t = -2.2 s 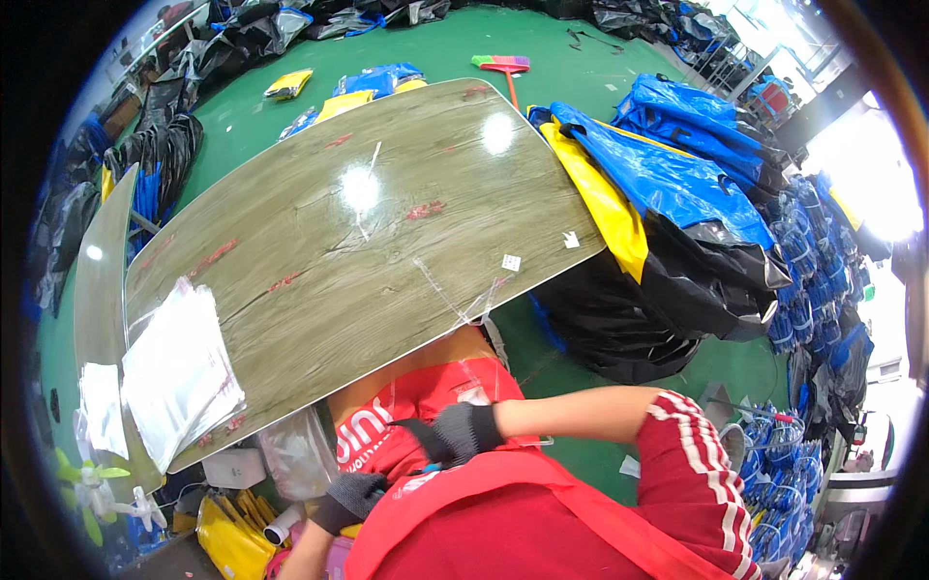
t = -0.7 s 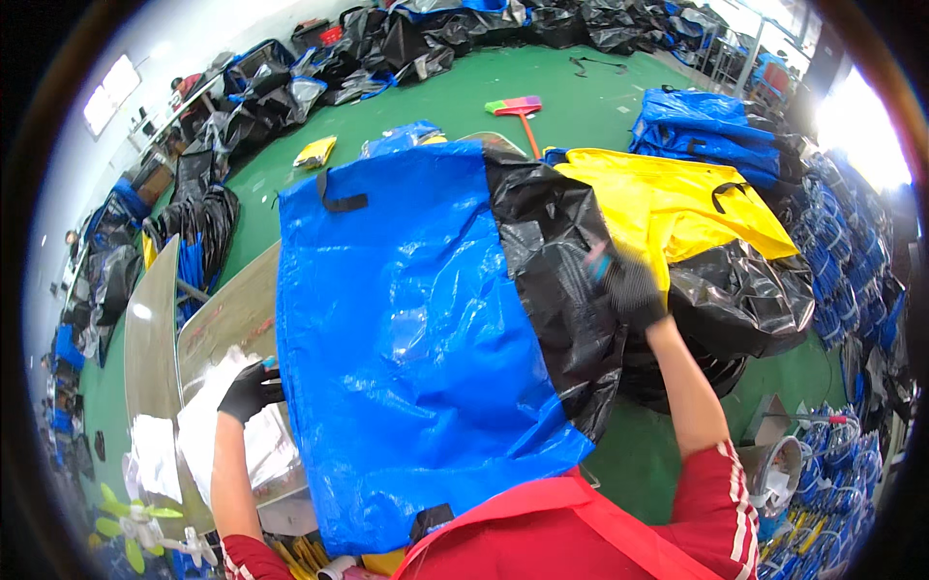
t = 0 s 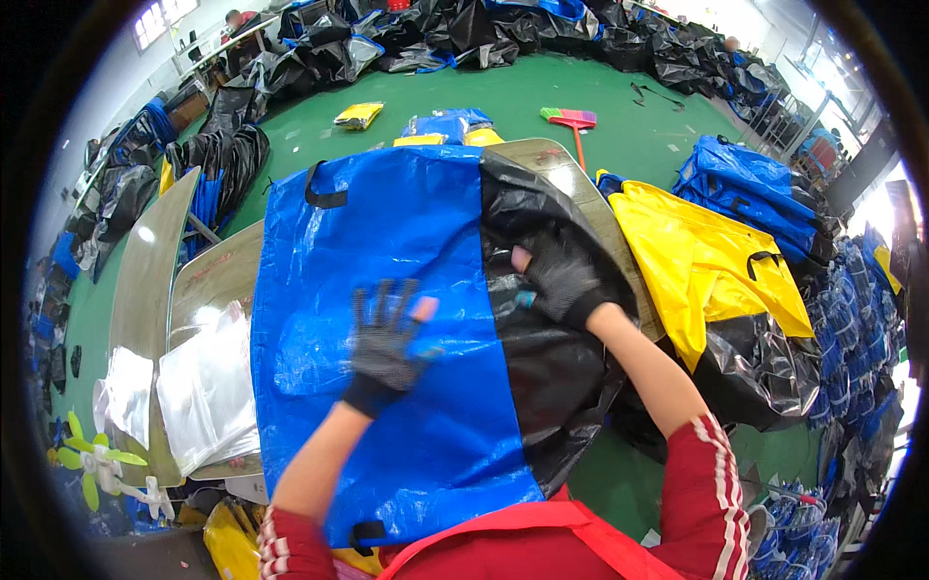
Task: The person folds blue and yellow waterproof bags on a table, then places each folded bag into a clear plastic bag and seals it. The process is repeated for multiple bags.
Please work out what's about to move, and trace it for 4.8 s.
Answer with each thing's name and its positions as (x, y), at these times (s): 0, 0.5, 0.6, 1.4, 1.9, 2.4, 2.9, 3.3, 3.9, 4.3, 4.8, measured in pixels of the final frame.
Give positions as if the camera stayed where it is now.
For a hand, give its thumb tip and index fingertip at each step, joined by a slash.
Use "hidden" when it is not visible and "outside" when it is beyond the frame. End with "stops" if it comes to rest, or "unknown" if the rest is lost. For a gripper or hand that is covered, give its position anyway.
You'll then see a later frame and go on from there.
blue and black waterproof bag: (428, 336) (427, 329) (436, 332) (434, 343) (450, 336) (445, 330) (449, 358) (419, 374) (416, 343) (414, 333) (427, 345)
left hand: (414, 349)/(403, 306) (469, 356)/(458, 312) (469, 357)/(460, 311) (542, 377)/(540, 333) (541, 366)/(545, 347) (501, 365)/(504, 325) (300, 434)/(266, 415) (262, 501)/(249, 494) (447, 390)/(440, 370) (272, 290)/(261, 297) (495, 335)/(491, 290)
right hand: (536, 281)/(530, 247) (624, 280)/(615, 266) (610, 317)/(600, 308) (579, 334)/(576, 326) (586, 355)/(583, 348) (633, 339)/(634, 324) (560, 296)/(566, 256) (541, 304)/(533, 258) (490, 259)/(501, 211) (507, 270)/(500, 233) (503, 205)/(505, 162)

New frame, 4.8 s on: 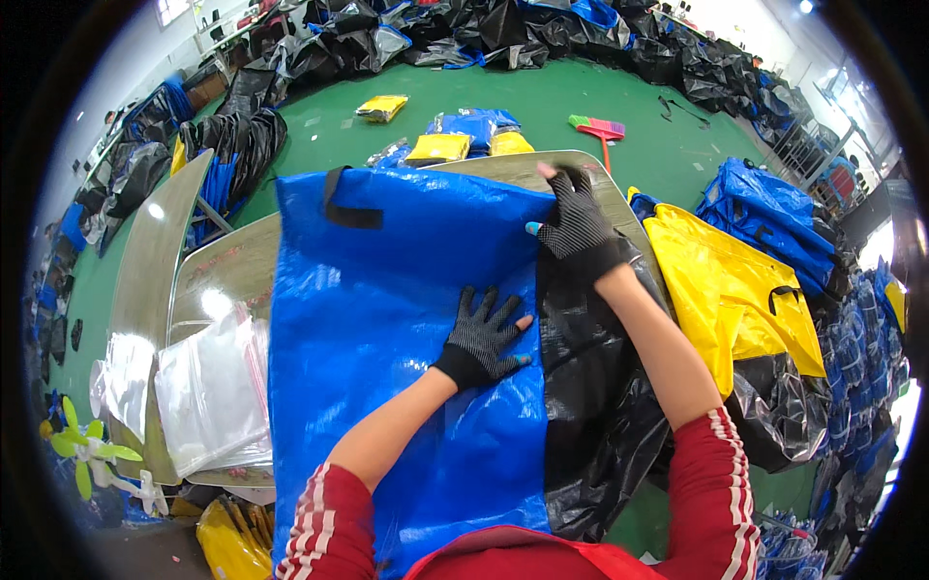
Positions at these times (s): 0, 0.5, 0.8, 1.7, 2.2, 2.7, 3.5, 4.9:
blue and black waterproof bag: (450, 370) (465, 401) (462, 408) (455, 399) (468, 375) (431, 382) (471, 371) (465, 388)
left hand: (520, 361)/(520, 314) (443, 392)/(442, 353) (420, 347)/(406, 293) (512, 357)/(510, 306) (519, 383)/(535, 348) (283, 483)/(281, 479) (517, 384)/(535, 353) (539, 406)/(531, 356)
right hand: (542, 225)/(549, 179) (545, 365)/(527, 351) (551, 360)/(539, 325) (562, 265)/(558, 240) (568, 377)/(559, 361) (565, 346)/(560, 332) (571, 438)/(568, 403) (549, 314)/(560, 295)

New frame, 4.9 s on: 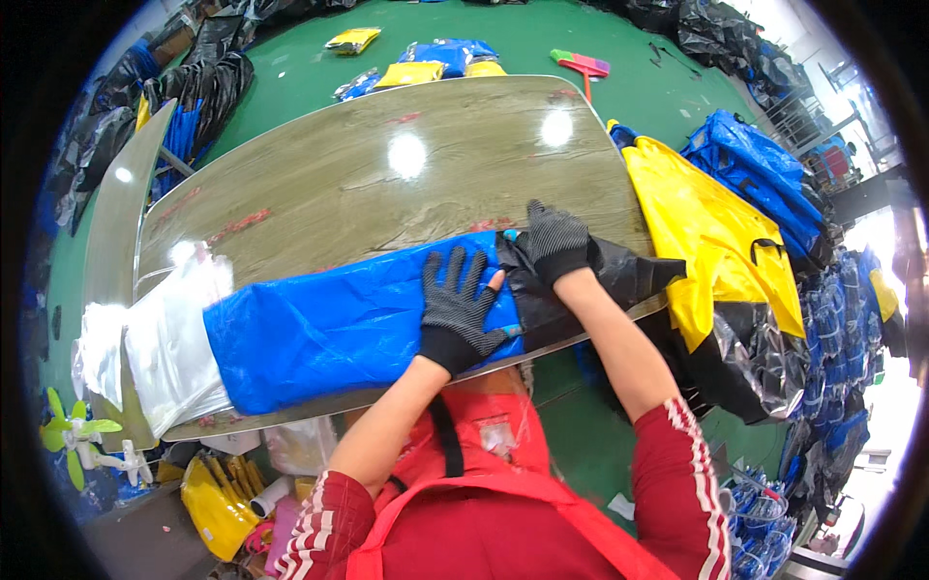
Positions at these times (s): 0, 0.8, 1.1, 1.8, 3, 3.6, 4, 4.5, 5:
blue and black waterproof bag: (428, 312) (384, 326) (374, 332) (376, 331) (452, 292) (455, 305) (464, 341) (441, 294) (484, 282)
clear plastic bag: hidden hidden hidden hidden hidden hidden hidden (170, 354) (307, 307)
left hand: (506, 332)/(497, 278) (525, 312)/(517, 264) (440, 381)/(444, 342) (317, 346)/(272, 309) (509, 337)/(518, 299) (456, 271)/(448, 231) (298, 334)/(401, 307) (220, 311)/(205, 311) (347, 334)/(340, 326)
right hand: (517, 235)/(530, 216) (512, 310)/(517, 270) (413, 342)/(412, 269) (389, 330)/(388, 268) (415, 384)/(414, 344) (483, 347)/(481, 304) (527, 321)/(534, 297) (486, 323)/(483, 300) (551, 297)/(530, 280)

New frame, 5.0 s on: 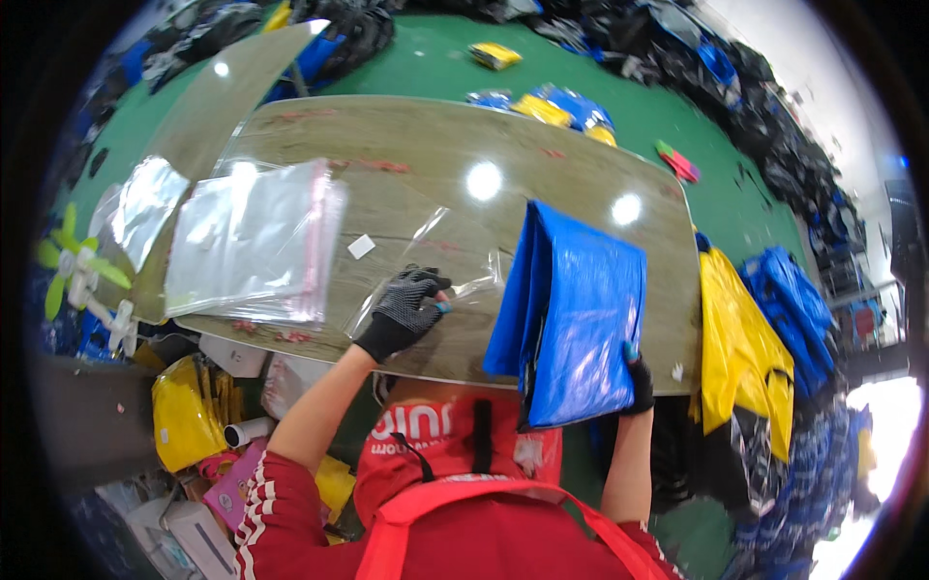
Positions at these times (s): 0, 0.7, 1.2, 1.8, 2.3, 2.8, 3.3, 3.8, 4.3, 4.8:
blue and black waterproof bag: (573, 316) (618, 338) (574, 359) (513, 381) (473, 408) (472, 409) (460, 417) (459, 420) (496, 422) (492, 420)
clear plastic bag: (414, 268) (428, 265) (427, 281) (446, 281) (469, 282) (487, 288) (494, 309) (498, 321) (509, 351) (510, 351)
left hand: (441, 309)/(438, 299) (454, 298)/(459, 282) (483, 331)/(475, 318) (458, 294)/(458, 293) (475, 361)/(478, 352) (453, 361)/(456, 331) (422, 363)/(422, 347) (428, 450)/(405, 398) (448, 437)/(438, 411) (457, 412)/(449, 372)
right hand: (628, 347)/(606, 329) (672, 358)/(650, 345) (627, 360)/(613, 350) (568, 386)/(561, 359) (563, 350)/(559, 351) (540, 368)/(534, 366) (524, 416)/(526, 413) (492, 460)/(505, 423) (542, 430)/(538, 406) (533, 453)/(520, 428)

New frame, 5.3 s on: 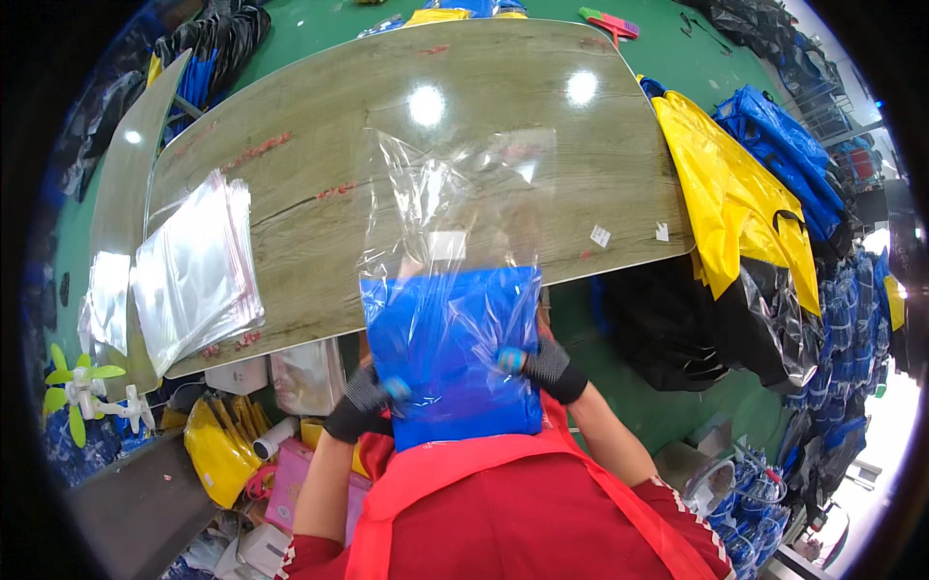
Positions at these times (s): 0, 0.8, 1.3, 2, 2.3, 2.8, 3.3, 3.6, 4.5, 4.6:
blue and black waterproof bag: (457, 355) (463, 361) (458, 360) (449, 357) (461, 361) (446, 359) (466, 320) (438, 302) (444, 360) (440, 330)
clear plastic bag: (457, 283) (455, 314) (454, 327) (445, 330) (457, 338) (444, 347) (469, 337) (443, 331) (440, 328) (437, 296)
left hand: (418, 376)/(415, 331) (413, 372)/(406, 335) (387, 369)/(394, 358) (407, 357)/(408, 327) (419, 378)/(419, 345) (411, 385)/(409, 367) (390, 278)/(355, 217) (356, 257)/(335, 210) (324, 191)/(336, 193) (339, 186)/(356, 159)
right hand: (499, 358)/(493, 331) (515, 342)/(497, 315) (535, 359)/(518, 330) (499, 361)/(495, 333) (518, 335)/(508, 309) (506, 355)/(491, 334) (526, 219)/(503, 192) (515, 262)/(518, 212) (509, 170)/(504, 171) (488, 136)/(479, 127)

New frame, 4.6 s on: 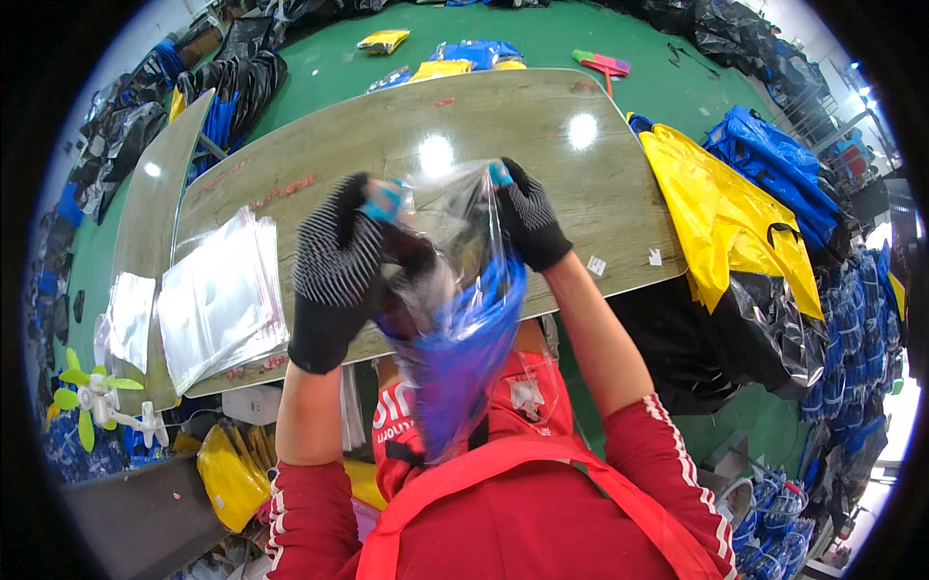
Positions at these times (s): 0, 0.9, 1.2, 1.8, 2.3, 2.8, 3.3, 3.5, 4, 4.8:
blue and black waterproof bag: (453, 341) (455, 324) (453, 354) (446, 352) (445, 352) (439, 352) (439, 352) (441, 354) (439, 105) hidden
clear plastic bag: (450, 312) (448, 297) (450, 329) (444, 334) (442, 337) (439, 348) (439, 348) (441, 351) (439, 104) hidden
thin adhesive backing strip: hidden hidden hidden hidden (382, 243) (488, 117) hidden hidden hidden hidden
left hand: (371, 217)/(383, 197) (347, 261)/(371, 268) (371, 258)/(391, 283) (346, 237)/(372, 238) (368, 271)/(381, 261) (325, 256)/(349, 265) (349, 316)/(347, 294) (405, 324)/(361, 287) (413, 174)/(393, 142) (497, 273)/(494, 254)
right hand: (489, 179)/(482, 172) (521, 231)/(515, 235) (497, 252)/(503, 254) (496, 207)/(498, 196) (395, 220)/(397, 213) (511, 210)/(495, 206) (516, 279)/(512, 244) (465, 291)/(487, 232) (522, 267)/(543, 214) (498, 305)/(509, 231)

